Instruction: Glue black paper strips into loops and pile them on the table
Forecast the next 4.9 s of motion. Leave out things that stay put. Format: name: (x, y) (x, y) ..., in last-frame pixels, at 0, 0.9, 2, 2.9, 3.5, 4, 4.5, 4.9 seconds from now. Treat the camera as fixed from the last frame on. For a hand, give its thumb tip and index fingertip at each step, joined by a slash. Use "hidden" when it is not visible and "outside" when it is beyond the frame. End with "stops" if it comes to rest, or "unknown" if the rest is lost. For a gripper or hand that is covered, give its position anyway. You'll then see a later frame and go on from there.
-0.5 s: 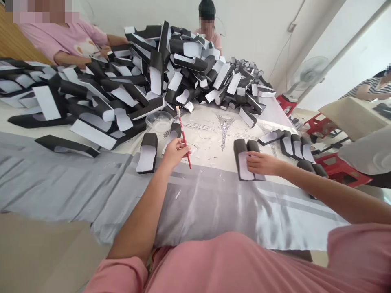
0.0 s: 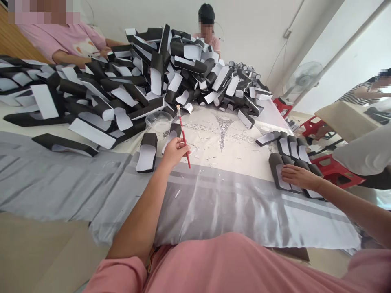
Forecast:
red glue brush: (184, 138) (183, 137) (204, 146) (213, 140) (220, 139) (232, 133) (233, 126) (223, 152)
black and white paper loop: (279, 172) (290, 175) stops
black and white paper loop: (292, 173) (302, 176) stops
black and white paper loop: hidden hidden hidden hidden (190, 80) (198, 145) (201, 161) (198, 159)
left hand: (191, 147)/(187, 143) (189, 146)/(185, 142) (208, 149)/(200, 145) (177, 110)/(180, 103) (192, 101)/(193, 99) (203, 162)/(206, 154) (194, 155)/(197, 152) (190, 162)/(195, 163)
right hand: (283, 174)/(278, 177) (297, 180)/(291, 183) (200, 146)/(197, 142) (208, 137)/(203, 139) (215, 135)/(211, 135) (229, 127)/(225, 129) (226, 124)/(223, 127) (216, 156)/(214, 157)

